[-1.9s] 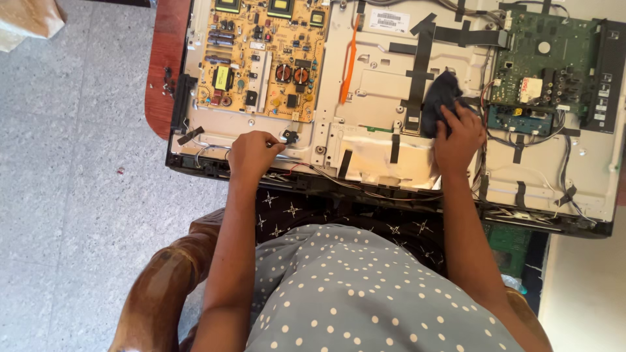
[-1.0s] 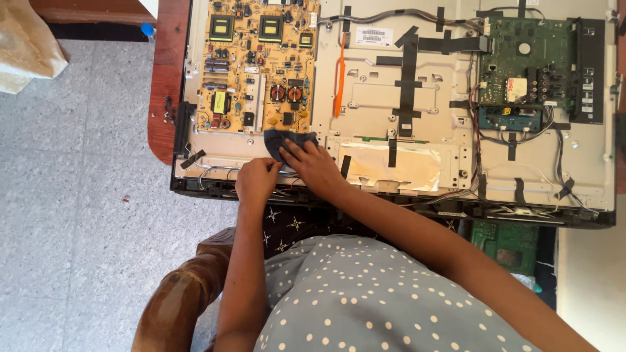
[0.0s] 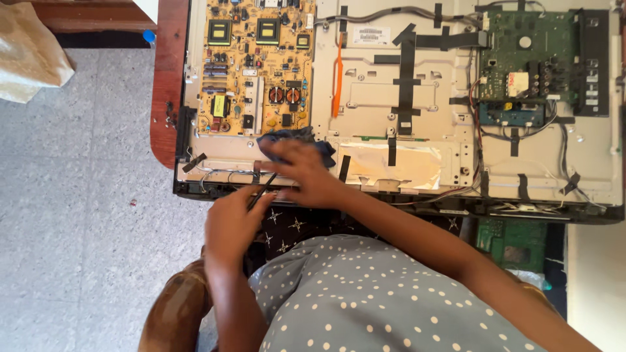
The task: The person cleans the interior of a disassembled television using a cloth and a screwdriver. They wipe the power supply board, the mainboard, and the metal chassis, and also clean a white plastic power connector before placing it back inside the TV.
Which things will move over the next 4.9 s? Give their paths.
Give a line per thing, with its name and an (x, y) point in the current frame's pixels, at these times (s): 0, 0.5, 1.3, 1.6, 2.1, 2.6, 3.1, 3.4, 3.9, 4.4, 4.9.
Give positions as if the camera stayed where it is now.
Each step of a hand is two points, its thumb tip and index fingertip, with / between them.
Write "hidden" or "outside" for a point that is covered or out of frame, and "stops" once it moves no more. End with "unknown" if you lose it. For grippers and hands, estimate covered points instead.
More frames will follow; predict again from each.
dark blue cloth: (296, 147) (307, 162) (307, 162) (307, 162) (307, 162) (302, 153) (397, 76) (416, 80) (397, 100) (430, 95) (385, 122)
white plug with black power cord: (262, 190) (272, 166) (370, 139) (368, 104) (293, 94) (251, 84) (283, 34) (369, 105) (367, 132) (370, 102) (360, 113)
left hand: (272, 195)/(259, 189) (235, 216)/(239, 221) (147, 104)/(145, 83) (256, 126)/(258, 139) (295, 98)/(303, 81) (227, 87)/(244, 54) (297, 49)/(270, 18) (368, 117)/(361, 89) (370, 140)/(362, 118) (357, 102)/(368, 108) (348, 113)/(366, 110)
right hand: (280, 192)/(258, 165) (310, 128)/(302, 124) (392, 115)/(335, 109) (395, 96)/(359, 83) (321, 107)/(299, 111) (309, 151)/(302, 126) (386, 87)/(398, 80) (411, 113)/(414, 88) (369, 129)/(370, 105) (419, 108)/(426, 90) (377, 126)/(380, 113)

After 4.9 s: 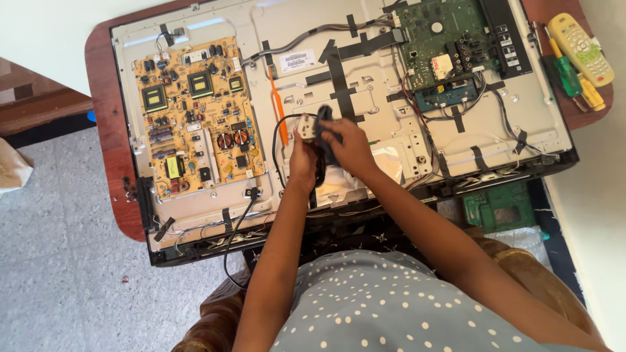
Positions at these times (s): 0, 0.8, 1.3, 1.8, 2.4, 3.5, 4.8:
dark blue cloth: (326, 132) (340, 92) (346, 96) (345, 110) (328, 130) (458, 110) (458, 110)
white plug with black power cord: (307, 127) (317, 130) (318, 130) (316, 127) (313, 123) (320, 126) (312, 125)
green-handled screwdriver: (564, 70) (564, 70) (564, 70) (564, 70) (564, 70) (566, 66) (350, 120)
left hand: (295, 130)/(313, 122) (303, 128)/(318, 114) (303, 127)/(321, 115) (302, 129)/(315, 117) (308, 129)/(313, 115) (306, 126)/(320, 117) (298, 128)/(309, 113)
right hand: (323, 137)/(321, 124) (346, 111)/(349, 79) (356, 114)/(354, 84) (347, 122)/(343, 98) (332, 138)/(327, 125) (580, 84)/(601, 67) (380, 130)/(368, 124)

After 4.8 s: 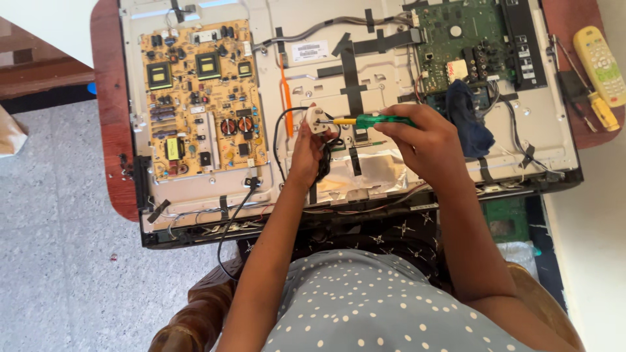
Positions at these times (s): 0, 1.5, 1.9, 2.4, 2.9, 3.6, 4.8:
green-handled screwdriver: (366, 121) (367, 126) (375, 123) (367, 132) (363, 132) (384, 131) (380, 142)
right hand: (389, 132)/(379, 125) (374, 132)/(376, 119) (385, 119)/(383, 117) (361, 145)/(380, 137) (371, 137)/(361, 124) (375, 138)/(385, 123) (367, 139)/(368, 142)

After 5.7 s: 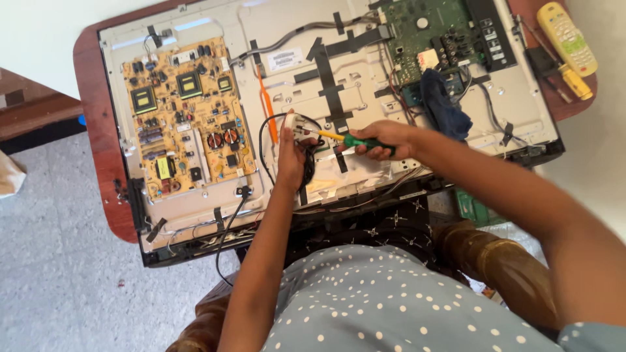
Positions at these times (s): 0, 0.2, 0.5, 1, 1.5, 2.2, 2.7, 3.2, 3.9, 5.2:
white plug with black power cord: (292, 126) (289, 127) (290, 126) (291, 128) (292, 129) (293, 125) (297, 123) (298, 124) (314, 129) (299, 131)
green-handled screwdriver: (350, 141) (336, 149) (357, 139) (345, 146) (343, 140) (338, 144) (341, 149) (349, 146) (360, 135) (309, 108)
left hand: (284, 127)/(293, 112) (275, 129)/(285, 111) (274, 130)/(287, 112) (275, 128)/(287, 112) (279, 127)/(292, 112) (279, 126)/(292, 112) (289, 123)/(299, 112) (288, 125)/(299, 114) (313, 116)/(307, 117) (302, 139)/(294, 122)
right hand: (348, 133)/(337, 150) (340, 152)/(336, 146) (364, 149)/(353, 131) (349, 154)/(341, 141) (353, 148)/(341, 138) (348, 155)/(337, 141) (346, 159)/(341, 142) (352, 156)/(351, 146) (361, 140)/(357, 128) (312, 110)/(312, 84)

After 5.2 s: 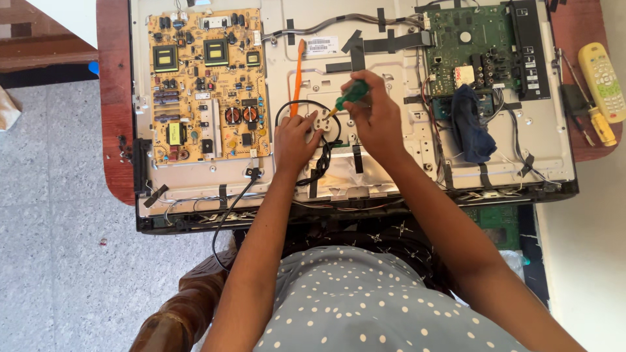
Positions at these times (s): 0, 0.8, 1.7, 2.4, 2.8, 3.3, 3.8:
green-handled screwdriver: (344, 100) (333, 98) (334, 97) (330, 87) (327, 98) (325, 97) (320, 93)
left hand: (322, 131)/(316, 112) (328, 128)/(314, 111) (327, 128)/(314, 111) (335, 98)/(333, 82) (339, 106)/(339, 86) (334, 105)/(333, 81) (330, 96)/(316, 85)
right hand: (346, 102)/(354, 76) (325, 103)/(332, 87) (333, 80)/(333, 81) (327, 98)/(316, 90) (321, 84)/(329, 79) (328, 94)/(317, 90) (316, 86)/(324, 80)

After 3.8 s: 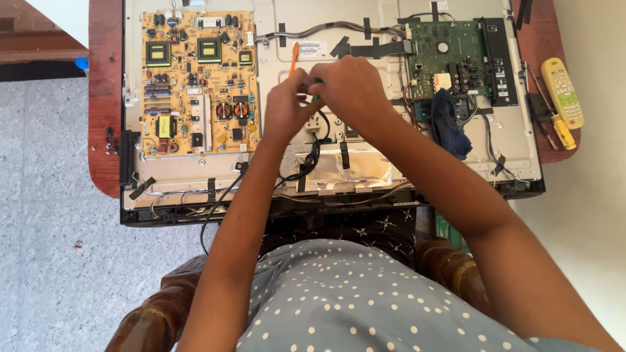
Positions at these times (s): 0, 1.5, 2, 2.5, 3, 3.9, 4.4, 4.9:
green-handled screwdriver: (315, 96) (318, 94) (316, 97) (324, 101) (327, 92) (319, 99) (331, 96) (385, 42)
left hand: (324, 100)/(311, 88) (322, 132)/(306, 111) stops
right hand: (313, 88)/(320, 83) (319, 89)/(309, 87) (304, 97)/(305, 72) (322, 93)/(324, 84) (330, 85)/(328, 74) (319, 91)/(308, 84) (345, 91)/(330, 97) (416, 26)/(428, 10)

